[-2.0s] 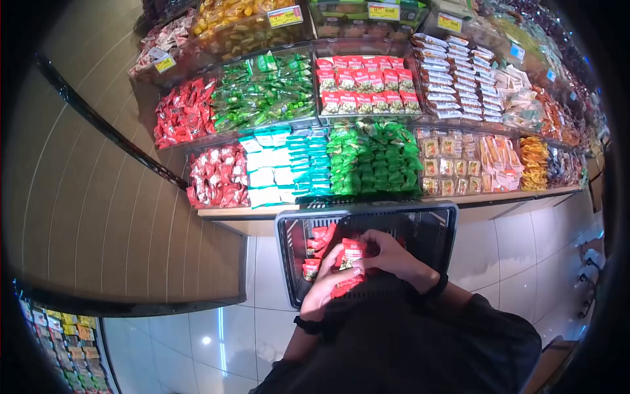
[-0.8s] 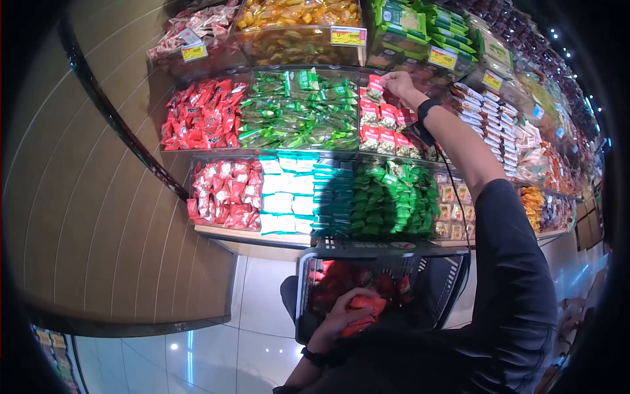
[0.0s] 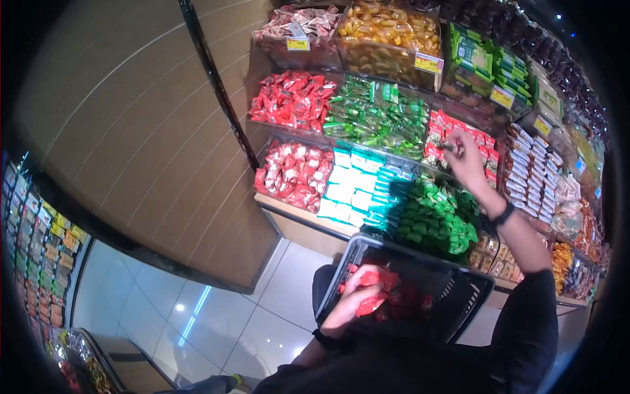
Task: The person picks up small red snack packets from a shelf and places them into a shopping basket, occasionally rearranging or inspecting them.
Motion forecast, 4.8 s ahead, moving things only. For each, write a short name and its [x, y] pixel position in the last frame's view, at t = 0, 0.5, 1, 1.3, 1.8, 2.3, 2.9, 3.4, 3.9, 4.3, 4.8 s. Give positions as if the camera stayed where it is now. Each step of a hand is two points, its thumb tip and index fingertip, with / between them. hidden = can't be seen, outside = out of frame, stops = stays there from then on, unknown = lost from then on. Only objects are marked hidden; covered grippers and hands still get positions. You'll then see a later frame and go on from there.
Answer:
red pea snack packet: hidden hidden [433, 287] [456, 278] [435, 286] [431, 291] [462, 115] [449, 118] stops
bunch of red snack packets: [369, 291] [398, 289] [425, 299] [418, 299] [416, 309] [409, 311] [396, 294] [390, 285] [389, 288] [403, 271] [399, 258]
left hand: [379, 284]/[381, 271] [409, 284]/[410, 267] [437, 299]/[445, 281] [429, 296]/[433, 272] [430, 308]/[430, 290] [426, 306]/[420, 296] [406, 293]/[405, 284] [401, 278]/[397, 270] [402, 280]/[399, 271] [412, 261]/[405, 255] [409, 247]/[398, 247]
right hand: [448, 152]/[451, 139] [465, 253]/[470, 236] [452, 295]/[449, 287] [459, 285]/[468, 287] [437, 308]/[443, 293] [433, 297]/[433, 290] [461, 113]/[463, 109] [450, 119]/[449, 120] [451, 123]/[452, 114] [460, 225]/[462, 210] [425, 296]/[429, 280]

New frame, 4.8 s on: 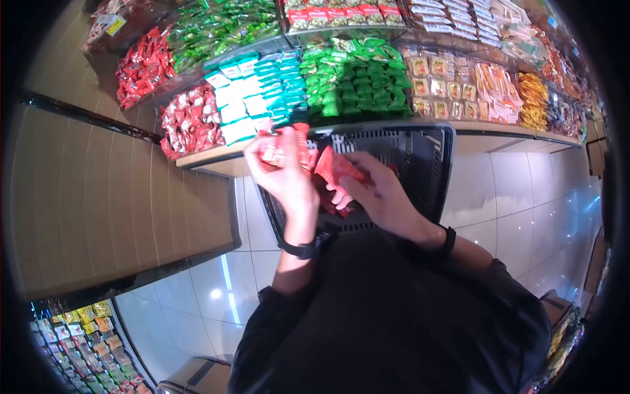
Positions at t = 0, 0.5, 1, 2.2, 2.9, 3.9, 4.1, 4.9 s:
red pea snack packet: [337, 167] [353, 164] [360, 171] outside stops
bunch of red snack packets: [286, 151] [340, 196] [342, 195] [323, 168] [318, 163] [331, 192] [339, 196] [299, 165]
left hand: [291, 132]/[277, 139] [357, 190]/[350, 169] [346, 176]/[346, 185] [330, 161]/[327, 157] [320, 160]/[315, 145] [319, 156]/[352, 152] [338, 164]/[355, 157] [316, 150]/[318, 151]
right hand: [343, 181]/[343, 158] [380, 173]/[372, 170] [379, 161]/[375, 149] outside outside [375, 207]/[365, 198] [367, 199]/[365, 183] [353, 179]/[348, 171]

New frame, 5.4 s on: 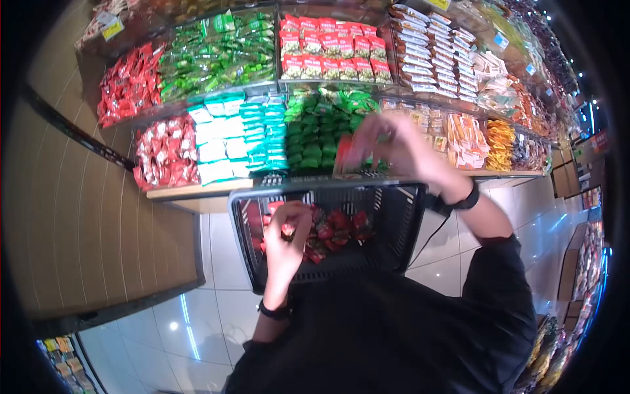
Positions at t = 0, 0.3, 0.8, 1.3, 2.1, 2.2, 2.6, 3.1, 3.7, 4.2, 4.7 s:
red pea snack packet: [346, 157] [355, 12] [342, 26] hidden hidden hidden hidden [343, 27] stops
red pea snack packet: hidden hidden hidden hidden [365, 219] [369, 214] [360, 215] [378, 16] [357, 28] hidden hidden
left hand: [309, 219]/[307, 214] [305, 224]/[308, 219] [305, 222]/[307, 216] [314, 225]/[317, 204] [359, 235]/[359, 224] [360, 231]/[362, 226] [341, 234]/[346, 239] [327, 236]/[335, 232] [311, 231]/[316, 227] [299, 242]/[295, 226] [316, 260]/[322, 212]
right hand: [362, 135]/[361, 144] [363, 6]/[365, 6] [347, 18]/[345, 19] [358, 52]/[356, 51] [382, 211]/[377, 219] [384, 202]/[381, 213] [373, 204]/[369, 206] [384, 5]/[386, 6] [353, 23]/[356, 21] [360, 217]/[359, 207] [324, 248]/[323, 213]

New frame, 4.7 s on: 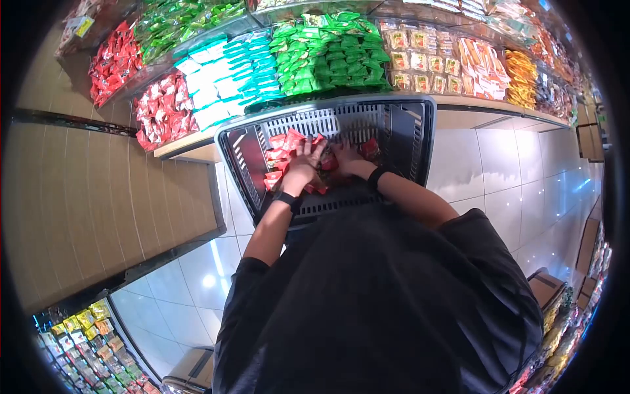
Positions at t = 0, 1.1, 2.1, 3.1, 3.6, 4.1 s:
red pea snack packet: hidden [328, 149] [324, 142] outside outside outside
red pea snack packet: hidden hidden hidden [284, 145] [281, 149] [287, 158]
left hand: [321, 192]/[325, 141] [305, 138]/[331, 137] [321, 169]/[320, 150] [302, 161]/[296, 145] [293, 160]/[295, 145] [311, 174]/[293, 129]
right hand: [332, 180]/[330, 143] [330, 166]/[324, 135] [349, 127]/[351, 120] outside outside [317, 151]/[318, 145]

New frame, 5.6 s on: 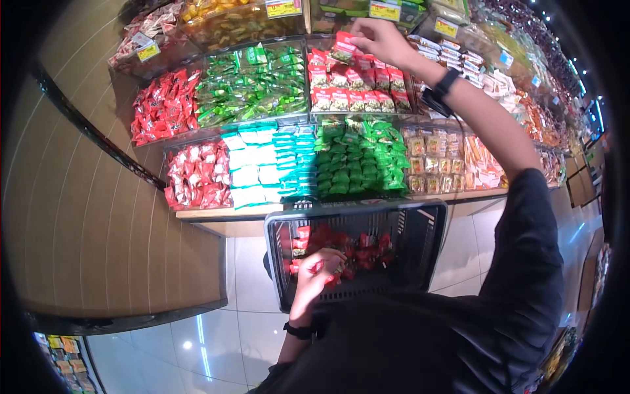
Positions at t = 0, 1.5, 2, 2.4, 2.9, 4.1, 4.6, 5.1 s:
red pea snack packet: [344, 47] [318, 78] stops
red pea snack packet: hidden hidden [338, 252] [362, 261] [380, 246] [348, 246] [341, 76] [338, 76]
left hand: [336, 261]/[341, 260] [327, 259]/[335, 258] [324, 238]/[338, 225] [358, 244]/[367, 239] [363, 240]/[371, 233] [358, 253]/[346, 236] [336, 242]/[335, 232] [317, 232]/[323, 216]
right hand: [350, 38]/[354, 38] [326, 91]/[324, 88] [356, 256]/[347, 229] [376, 257]/[373, 246] [391, 259]/[392, 253] [357, 237]/[355, 231] [348, 82]/[347, 83] [359, 126]/[359, 115]

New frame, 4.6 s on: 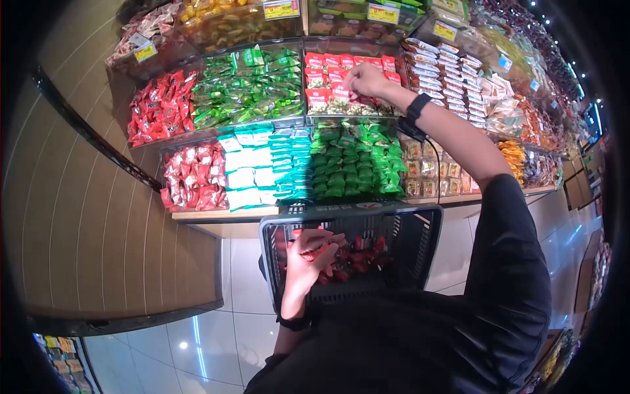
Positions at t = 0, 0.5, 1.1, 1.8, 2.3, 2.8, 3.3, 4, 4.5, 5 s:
red pea snack packet: [314, 252] [324, 249] [365, 245] [375, 256] [376, 253] [366, 89] [352, 79] hidden hidden hidden
left hand: [331, 246]/[330, 236] [311, 236]/[318, 220] [363, 254]/[362, 238] [369, 257]/[358, 220] [373, 256]/[373, 244] [342, 267]/[349, 262] [328, 264]/[334, 260] [333, 282]/[332, 241] [344, 284]/[341, 245] [329, 265]/[332, 239]
right hand: [345, 85]/[344, 86] [355, 130]/[355, 119] [382, 250]/[387, 247] [390, 262]/[389, 243] [384, 244]/[387, 244] [368, 79]/[371, 77] [354, 94]/[351, 81] [368, 262]/[366, 244] [346, 275]/[358, 244] [362, 260]/[358, 255]

